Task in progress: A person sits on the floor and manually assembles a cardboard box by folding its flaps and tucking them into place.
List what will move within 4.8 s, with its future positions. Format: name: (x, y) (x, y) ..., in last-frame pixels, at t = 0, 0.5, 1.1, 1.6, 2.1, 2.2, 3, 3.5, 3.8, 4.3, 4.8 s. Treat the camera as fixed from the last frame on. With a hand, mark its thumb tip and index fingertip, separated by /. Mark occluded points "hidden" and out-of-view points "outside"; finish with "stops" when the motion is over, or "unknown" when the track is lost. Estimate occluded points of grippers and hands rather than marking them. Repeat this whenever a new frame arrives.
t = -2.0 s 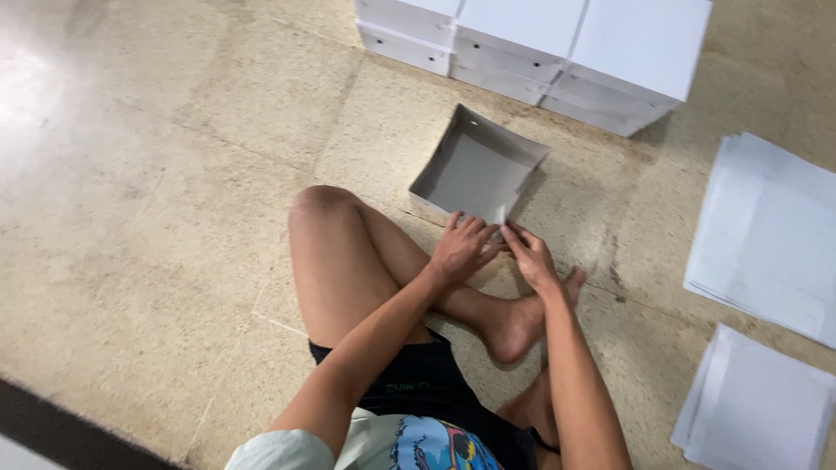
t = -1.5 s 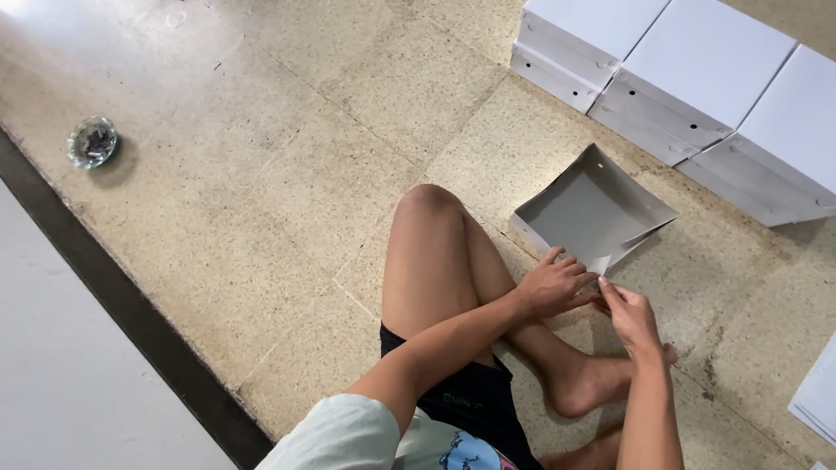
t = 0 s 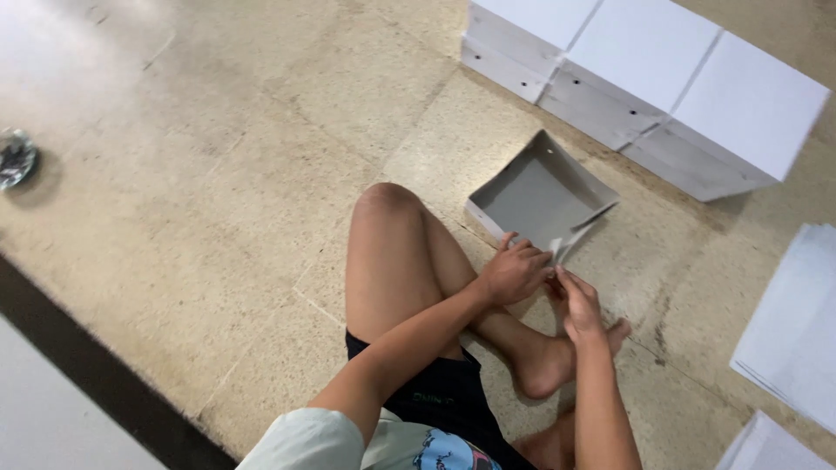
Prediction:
open cardboard box with grey interior: (539, 202) (544, 198) (546, 200) (548, 199) (546, 201) (547, 200) (544, 197) (543, 197) (541, 197) (553, 193) (577, 212)
left hand: (553, 271)/(550, 258) (556, 267)/(555, 258) (552, 266)/(553, 260) (552, 265)/(554, 264) (547, 261)/(548, 260) (547, 260)/(548, 259) (545, 262)/(552, 259) (545, 263)/(553, 258) (554, 271)/(551, 261) (521, 259)/(533, 224) (523, 254)/(517, 213)
right hand: (557, 265)/(548, 268) (565, 263)/(558, 268) (558, 263)/(553, 269) (565, 260)/(561, 269) (549, 265)/(546, 273) (551, 266)/(551, 273) (558, 264)/(553, 268) (554, 272)/(553, 270) (545, 267)/(544, 266) (589, 278)/(623, 266) (584, 280)/(619, 265)

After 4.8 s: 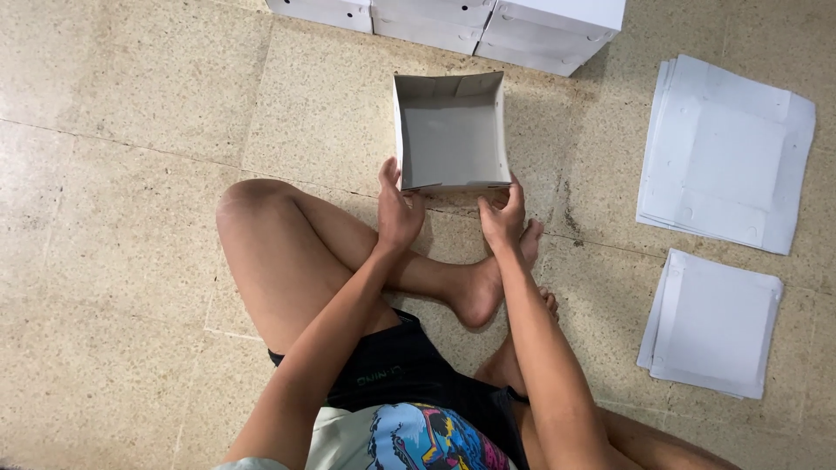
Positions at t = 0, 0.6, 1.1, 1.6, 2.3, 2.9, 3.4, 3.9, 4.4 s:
open cardboard box with grey interior: (451, 136) (446, 146) (447, 151) (445, 153) (445, 147) (441, 137) (424, 138) (416, 170) (417, 171)
left hand: (416, 197)/(393, 159) (411, 190)/(409, 174) (421, 192)/(410, 174) (421, 193)/(409, 179) (418, 194)/(406, 170) (463, 207)/(472, 168) (466, 193)/(458, 196) (472, 189)/(478, 179) (478, 183)/(483, 179)
right hand: (483, 199)/(509, 172) (478, 192)/(490, 182) (468, 196)/(484, 180) (467, 198)/(482, 182) (468, 194)/(486, 175) (480, 189)/(495, 173) (482, 186)/(486, 187) (484, 180)/(482, 188) (481, 178)/(481, 187)

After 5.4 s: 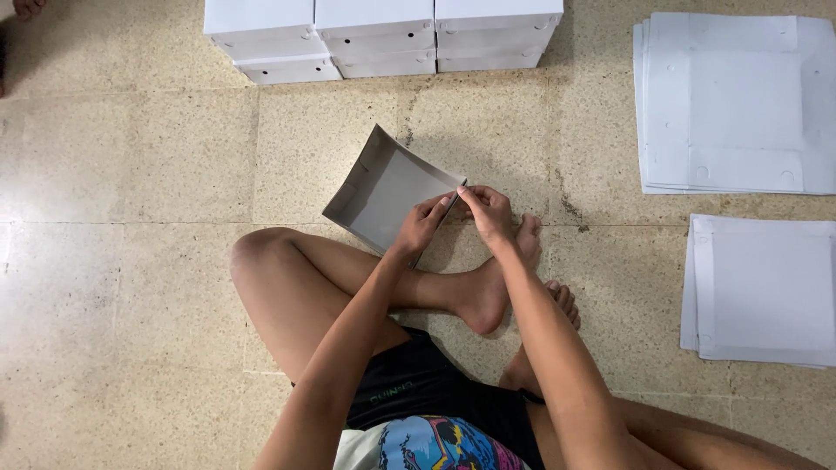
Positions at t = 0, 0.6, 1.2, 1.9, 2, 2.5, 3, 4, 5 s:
open cardboard box with grey interior: (393, 193) (388, 195) (391, 192) (392, 194) (393, 191) (393, 192) (389, 193) (392, 193) (410, 159)
left hand: (447, 193)/(457, 188) (447, 199)/(455, 188) (450, 201)/(457, 185) (453, 200)/(459, 180) (451, 197)/(459, 181) (460, 183)/(462, 182) (449, 198)/(454, 179) (451, 211)/(460, 185) (379, 214)/(395, 205)
right hand: (455, 188)/(461, 194) (456, 190)/(460, 195) (465, 188)/(470, 190) (464, 191)/(470, 190) (466, 189)/(472, 188) (467, 190)/(468, 192) (466, 189)/(464, 193) (456, 184)/(461, 185) (461, 205)/(460, 199)

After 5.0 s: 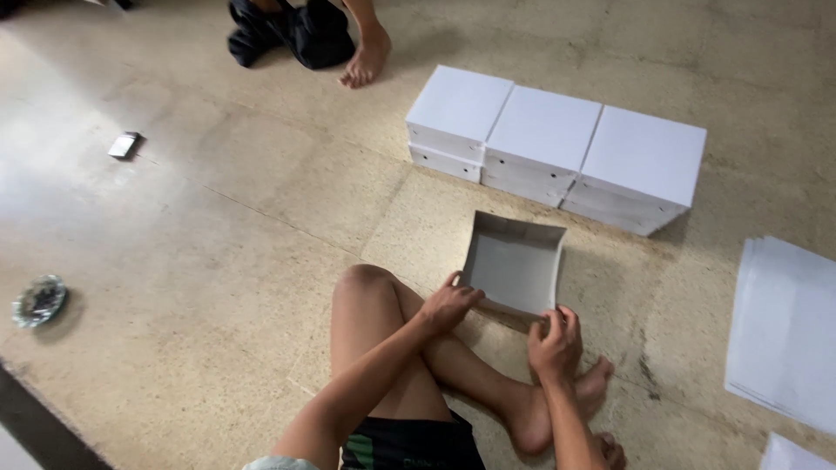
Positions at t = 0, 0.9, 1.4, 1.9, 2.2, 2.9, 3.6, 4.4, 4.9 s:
left hand: (464, 298)/(482, 296) (467, 308)/(467, 304) (474, 302)/(472, 256) (469, 291)/(463, 283) (464, 294)/(462, 282) (460, 294)/(464, 284) (470, 296)/(473, 272) (477, 293)/(468, 259) (463, 270)/(443, 267)
right hand: (543, 322)/(543, 316) (530, 327)/(535, 329) (522, 318)/(569, 293) (529, 317)/(542, 302) (529, 314)/(538, 314) (527, 319)/(539, 307) (520, 315)/(538, 305) (525, 312)/(548, 296) (533, 325)/(564, 298)

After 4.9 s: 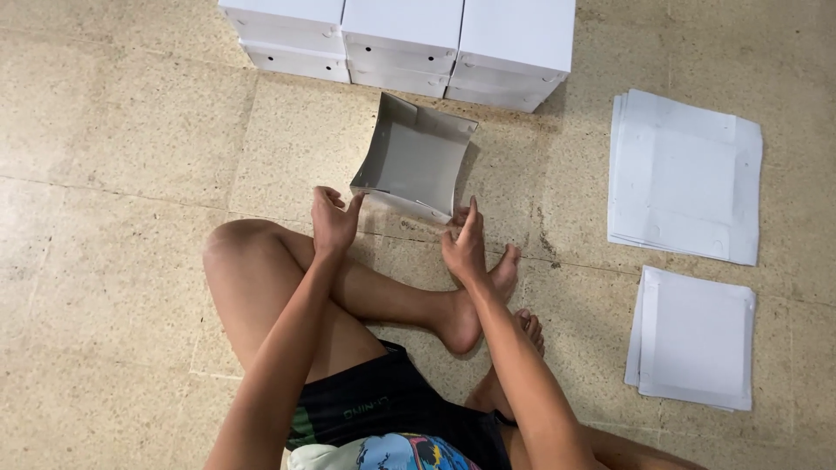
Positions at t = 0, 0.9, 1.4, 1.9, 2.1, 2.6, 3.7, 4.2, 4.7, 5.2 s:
open cardboard box with grey interior: (413, 161) (411, 177) (411, 163) (394, 169) (406, 165) (406, 175) (377, 160) (365, 160) (321, 136) (298, 122)
left hand: (361, 194)/(338, 195) (381, 225)/(367, 188) (359, 201)/(331, 189) (357, 195)/(344, 188) (390, 216)/(360, 182) (380, 220)/(361, 178) (395, 225)/(388, 216) (410, 237)/(414, 206) (378, 219)/(365, 173) (357, 189)/(356, 169)
right hand: (447, 233)/(472, 198) (439, 229)/(459, 199) (444, 225)/(467, 203) (457, 231)/(485, 197) (444, 230)/(476, 194) (433, 233)/(451, 211) (426, 238)/(422, 217) (438, 246)/(434, 224) (430, 237)/(424, 218) (429, 241)/(424, 221)

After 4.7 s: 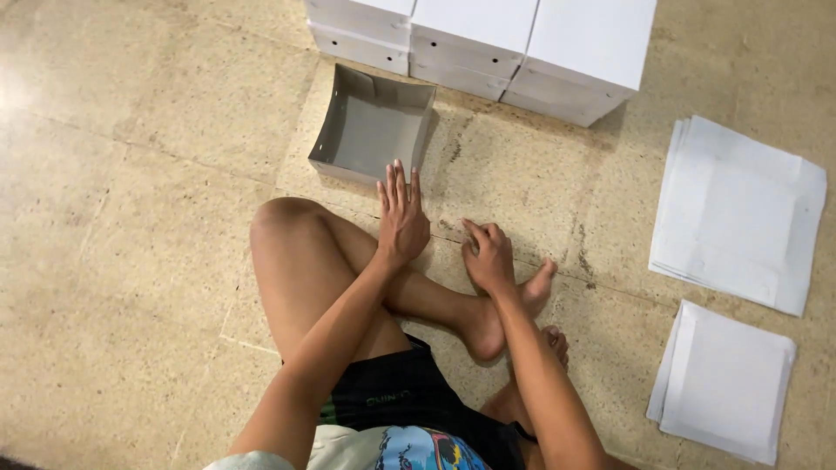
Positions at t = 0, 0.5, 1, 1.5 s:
open cardboard box with grey interior: (374, 128) (353, 112) (351, 99) (351, 99)
left hand: (419, 218)/(415, 170) (402, 185)/(404, 165) (411, 191)/(410, 148) (434, 245)/(453, 231)
right hand: (467, 242)/(464, 223) (467, 246)/(464, 226) (467, 246)/(466, 228) (540, 274)/(532, 265)

